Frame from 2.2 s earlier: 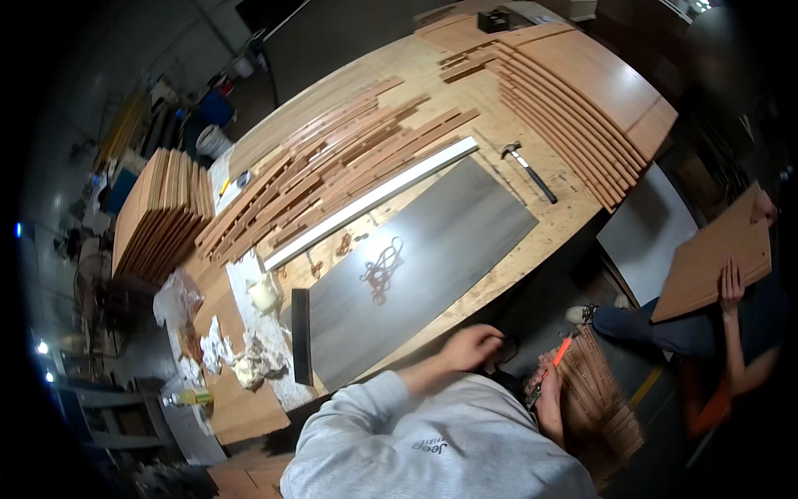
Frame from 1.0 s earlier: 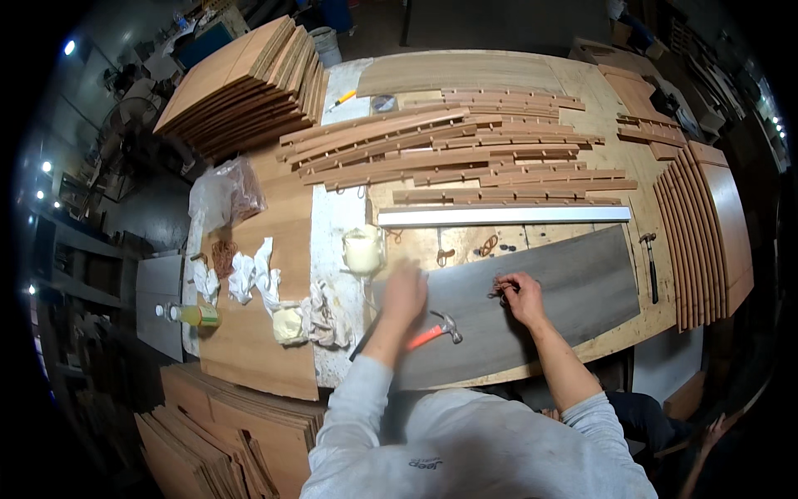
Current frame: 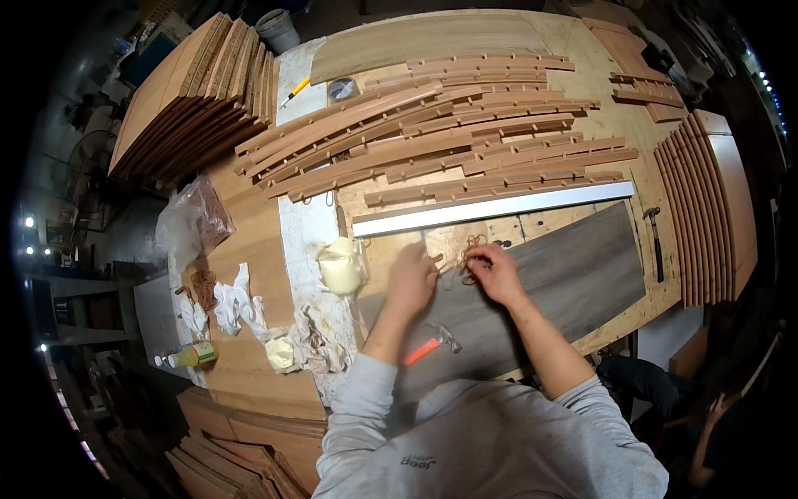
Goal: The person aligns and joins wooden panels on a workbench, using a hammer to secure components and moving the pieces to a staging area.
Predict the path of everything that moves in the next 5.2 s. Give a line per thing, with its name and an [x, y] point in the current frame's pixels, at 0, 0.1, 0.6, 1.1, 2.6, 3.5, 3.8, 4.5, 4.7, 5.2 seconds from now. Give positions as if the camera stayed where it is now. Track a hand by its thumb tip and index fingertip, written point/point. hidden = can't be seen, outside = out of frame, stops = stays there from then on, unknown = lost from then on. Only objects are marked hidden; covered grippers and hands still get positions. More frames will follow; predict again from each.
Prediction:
bunch of brown rubber bands: [469, 259] [463, 267] [467, 308] [312, 280] hidden hidden hidden hidden hidden hidden
wooden panel with rounded edge: [731, 200] [731, 200] [731, 200] [731, 200] [731, 200] [731, 200] [732, 196] [730, 238] [725, 259] [714, 269]
left hand: [434, 266]/[435, 262] [437, 272]/[439, 267] [459, 284]/[465, 283] [296, 267]/[288, 266] [584, 315]/[590, 305] [717, 208]/[705, 207] [714, 215]/[703, 195] [720, 280]/[707, 280] [715, 308]/[704, 310] [660, 287]/[659, 288]
right hand: [473, 264]/[471, 254] [485, 270]/[479, 261] [476, 314]/[465, 293] [490, 322]/[488, 312] [646, 329]/[646, 324] [724, 302]/[725, 297] [736, 281]/[732, 281] [732, 318]/[724, 305] [731, 326]/[724, 316] [720, 377]/[726, 362]

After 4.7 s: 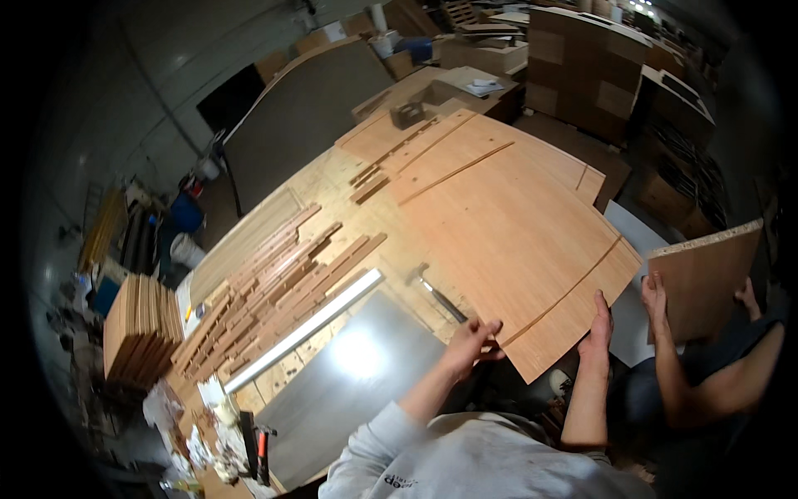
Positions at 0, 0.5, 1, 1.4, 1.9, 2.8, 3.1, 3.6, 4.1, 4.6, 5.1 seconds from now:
wooden panel with rounded edge: [514, 249] [491, 278] [397, 341] [409, 356] [377, 451] [390, 399] [355, 376] [372, 382] [389, 398] [387, 407] [378, 415]
left hand: [498, 319]/[495, 328] [411, 345]/[439, 340] [366, 402]/[379, 407] [281, 393]/[293, 391] [290, 414]/[303, 414] [240, 382]/[229, 359] [224, 364]/[223, 353] [237, 348]/[242, 342] [263, 347]/[272, 337] [266, 346]/[276, 338] [257, 347]/[274, 344]
right hand: [599, 292]/[592, 286] [604, 366]/[615, 336] [518, 392]/[536, 357] [579, 391]/[565, 362] [549, 439]/[528, 424] [541, 433]/[551, 416] [523, 392]/[521, 366] [517, 375]/[517, 357] [525, 395]/[523, 387] [527, 413]/[526, 402] [527, 419]/[521, 403]

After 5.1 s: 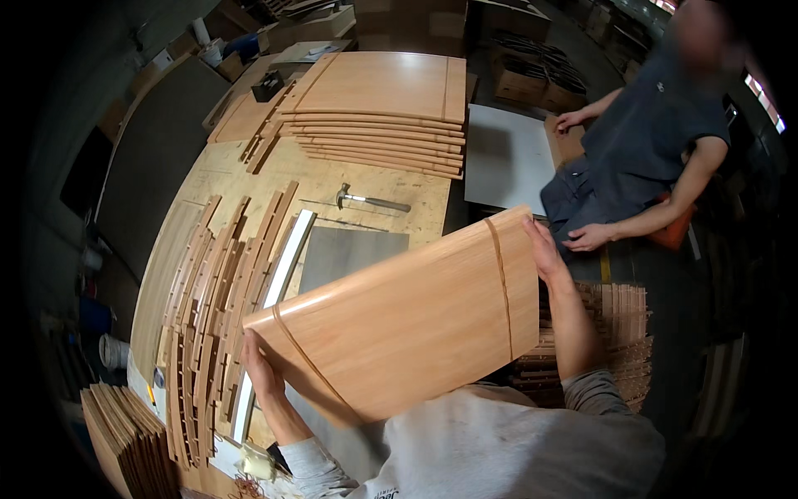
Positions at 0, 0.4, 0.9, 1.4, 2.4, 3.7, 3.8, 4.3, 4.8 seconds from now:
wooden panel with rounded edge: [405, 318] [409, 315] [394, 328] [334, 296] [283, 290] [238, 312] [231, 321] [210, 329] [272, 308]
left hand: [245, 329]/[258, 321] [244, 333]/[256, 323] [220, 330]/[233, 321] [152, 197]/[160, 183] [342, 188]/[310, 162] [410, 218]/[355, 197] [414, 221]/[359, 201] [377, 217]/[337, 187] [254, 251]/[211, 207]
right hand: [527, 218]/[511, 218] [533, 220]/[521, 215] [540, 233]/[518, 231] [535, 286]/[509, 272] [399, 160]/[376, 134] [437, 186]/[422, 150] [445, 175]/[422, 136] [429, 185]/[417, 151] [432, 180]/[438, 117]

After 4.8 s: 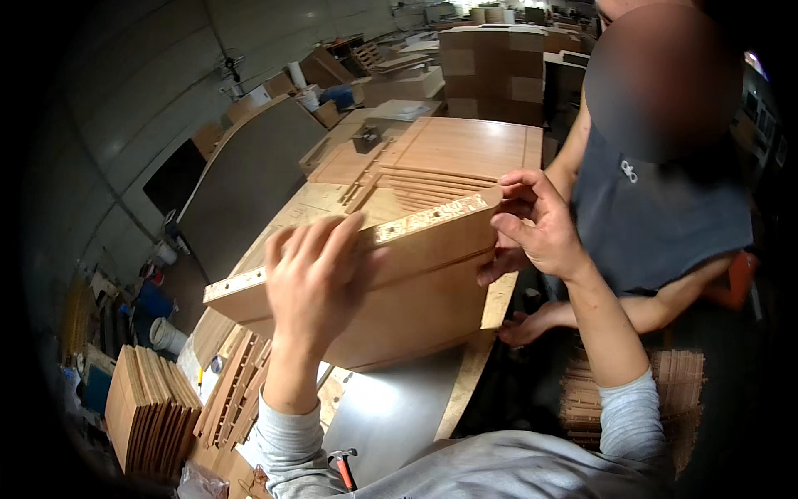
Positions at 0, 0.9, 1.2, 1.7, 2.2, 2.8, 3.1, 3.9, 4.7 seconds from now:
wooden panel with rounded edge: [380, 287] [414, 200] [671, 153] [671, 153] [671, 153] [671, 153] [671, 153] [671, 153] [641, 209]
left hand: [378, 249]/[357, 216] [346, 290]/[353, 299] [425, 365]/[427, 365] [453, 400]/[456, 401] [483, 386]/[485, 386] [558, 307]/[552, 310] [585, 255]/[580, 259] [583, 254]/[584, 249] [644, 226]/[641, 229]
right hand: [494, 222]/[499, 181] [476, 289]/[483, 257] [508, 349]/[511, 337] [464, 387]/[462, 379] [578, 309]/[580, 299] [589, 267]/[587, 264] [645, 205]/[648, 202] [647, 211]/[647, 214] [642, 216]/[642, 217]

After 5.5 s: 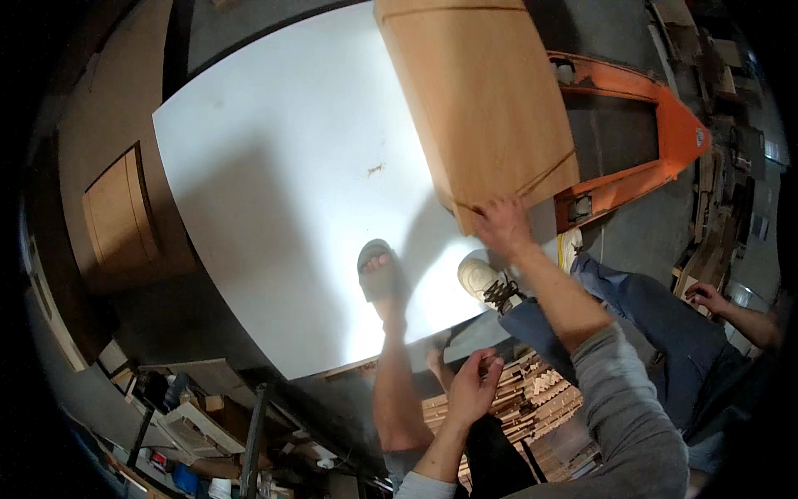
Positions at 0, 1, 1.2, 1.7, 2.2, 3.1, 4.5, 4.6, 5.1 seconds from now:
wooden panel with rounded edge: [484, 106] [469, 96] stops
left hand: [497, 361]/[488, 353] outside outside outside outside outside unknown
right hand: [470, 216]/[472, 200] [462, 468]/[460, 455] [427, 472]/[421, 460] outside unknown

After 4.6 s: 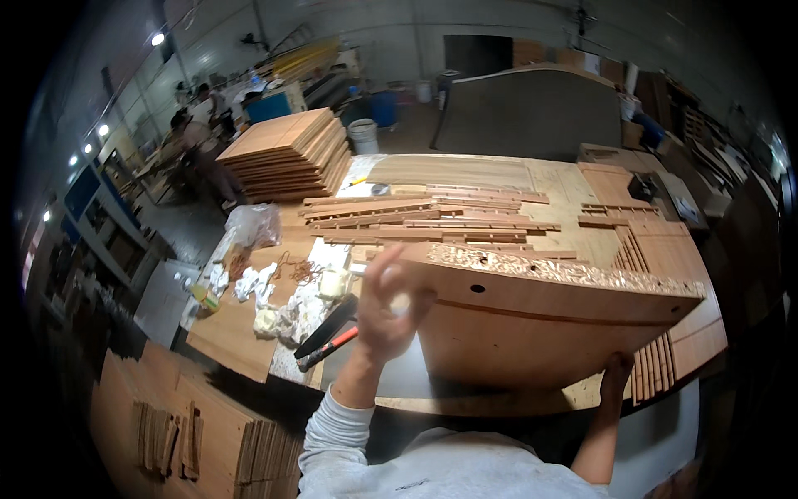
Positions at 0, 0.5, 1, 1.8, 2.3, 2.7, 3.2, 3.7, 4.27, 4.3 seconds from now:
wooden panel with rounded edge: [542, 318] [523, 290] [531, 281] [477, 268] [478, 269] [476, 278] [496, 287] [540, 280] [483, 352] [480, 353]
brown rubber band: [549, 319] [488, 273] [440, 269] [600, 339] hidden hidden hidden hidden hidden hidden
left hand: [433, 294]/[403, 255] [434, 282]/[432, 267] [452, 283]/[437, 268] [385, 288]/[376, 279] [424, 293]/[404, 271] [425, 295]/[402, 283] [438, 322]/[422, 310] [448, 325]/[431, 310] [528, 347]/[518, 328] [529, 348]/[521, 327]
right hand: [612, 353]/[614, 348] [539, 316]/[541, 291] [484, 326]/[499, 321] [612, 339]/[614, 340] [445, 388]/[449, 381] [316, 340]/[316, 343] [422, 432]/[410, 425] [603, 238]/[632, 159] [639, 334]/[659, 300] [618, 339]/[639, 297]

